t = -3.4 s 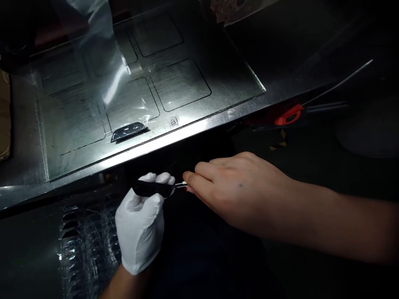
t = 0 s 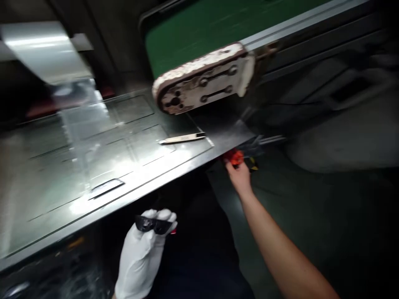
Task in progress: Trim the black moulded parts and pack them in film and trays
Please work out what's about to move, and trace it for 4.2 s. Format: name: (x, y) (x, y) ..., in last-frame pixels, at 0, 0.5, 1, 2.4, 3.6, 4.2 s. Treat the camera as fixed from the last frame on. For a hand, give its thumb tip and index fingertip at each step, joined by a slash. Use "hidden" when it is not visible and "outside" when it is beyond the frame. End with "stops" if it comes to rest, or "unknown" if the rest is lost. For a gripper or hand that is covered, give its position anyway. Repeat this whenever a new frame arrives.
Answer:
beige utility knife: (183, 138) (183, 138) (183, 138) (179, 140) (138, 165) (156, 140)
black moulded part: (153, 224) (127, 230) (116, 229) (107, 173) stops
left hand: (149, 231)/(149, 214) (124, 237)/(122, 218) (97, 234)/(98, 214) (52, 215)/(50, 195) (81, 186)/(85, 185) (90, 189)/(106, 187)
right hand: (224, 159)/(226, 158) (129, 239)/(125, 239) (97, 234)/(88, 237) (176, 139)/(173, 133) (143, 159)/(135, 160) (164, 144)/(154, 137)

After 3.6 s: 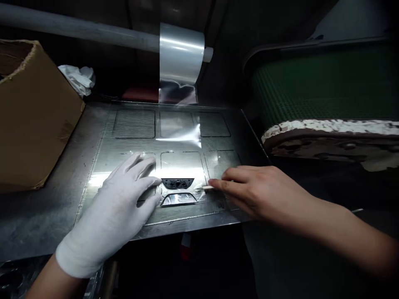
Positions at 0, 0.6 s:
beige utility knife: (211, 188) (230, 166)
left hand: (165, 193)/(164, 190) (174, 200)/(184, 203)
right hand: (234, 191)/(220, 186) (244, 177)/(234, 164)

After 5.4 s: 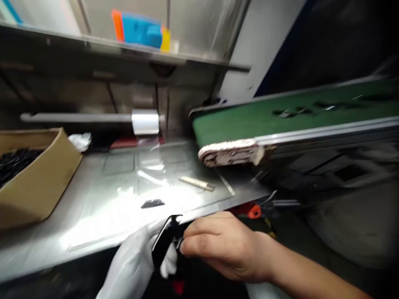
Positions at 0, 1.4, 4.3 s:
black moulded part: (164, 241) (162, 265) hidden
black plastic sprue: (179, 243) (173, 263) hidden
left hand: (153, 228)/(179, 254) (146, 257)/(172, 250) unknown
right hand: (197, 245)/(185, 247) (175, 263)/(173, 268) (196, 183)/(193, 180)

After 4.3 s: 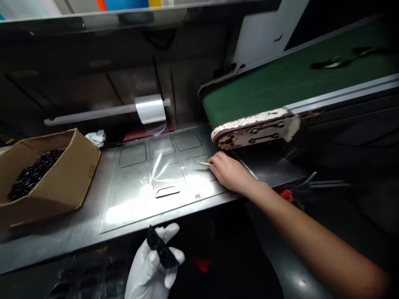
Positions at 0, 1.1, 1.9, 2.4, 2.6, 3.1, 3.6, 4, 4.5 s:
beige utility knife: (208, 164) (194, 256) (195, 262) (199, 266) (212, 252) (204, 237) (199, 239) (196, 237) (196, 257)
black moulded part: hidden (180, 264) (180, 267) (186, 259) (188, 255) (198, 262) (194, 270) (186, 274) (169, 258)
right hand: (212, 169)/(208, 166) outside/(202, 264) outside/(205, 269) outside/(211, 271) (212, 281)/(213, 261) (213, 240)/(199, 229) (208, 239)/(196, 230) (204, 243)/(203, 240) (204, 260)/(196, 255)

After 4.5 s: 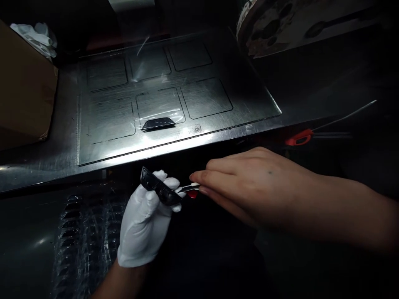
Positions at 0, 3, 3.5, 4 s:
beige utility knife: (193, 187) (258, 86) stops
orange air blow gun: (300, 138) (268, 202) (328, 161) (307, 136)
black moulded part: (161, 187) hidden hidden (170, 180)
right hand: (205, 189)/(194, 184) (256, 214)/(273, 220) (305, 159)/(305, 155) (249, 144)/(245, 150)

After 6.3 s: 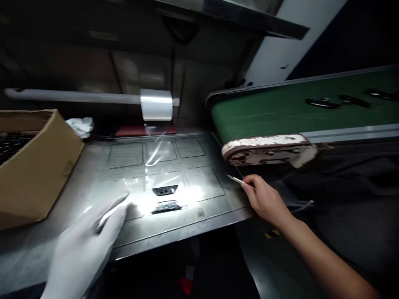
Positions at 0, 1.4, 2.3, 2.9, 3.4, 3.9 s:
beige utility knife: (241, 182) (210, 174) hidden hidden hidden (219, 180)
black moulded part: (166, 207) (173, 204) outside outside outside hidden
left hand: (121, 210)/(122, 196) (164, 205)/(171, 206) outside outside outside (168, 195)/(172, 193)
right hand: (242, 185)/(243, 185) (219, 184)/(211, 175) outside outside/(148, 294) unknown

